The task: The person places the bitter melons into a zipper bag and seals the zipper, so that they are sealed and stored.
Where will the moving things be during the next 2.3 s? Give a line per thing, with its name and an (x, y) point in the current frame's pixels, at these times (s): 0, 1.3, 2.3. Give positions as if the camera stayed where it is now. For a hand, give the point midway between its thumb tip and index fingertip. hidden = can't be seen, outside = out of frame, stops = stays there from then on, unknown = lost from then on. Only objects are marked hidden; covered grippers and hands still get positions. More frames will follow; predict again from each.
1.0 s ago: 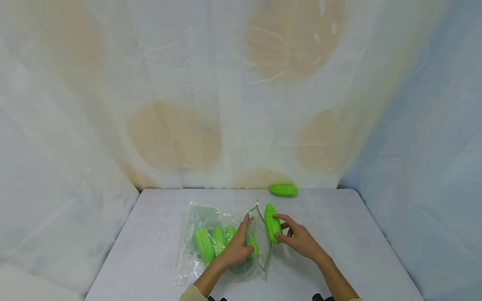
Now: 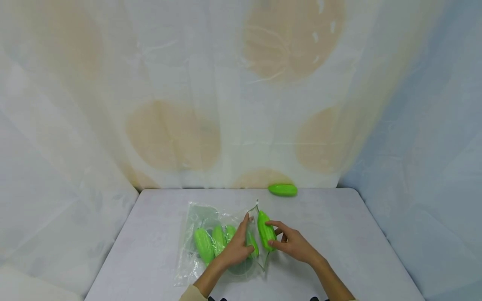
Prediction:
green bitter melon: (266, 231) (263, 237) (262, 240)

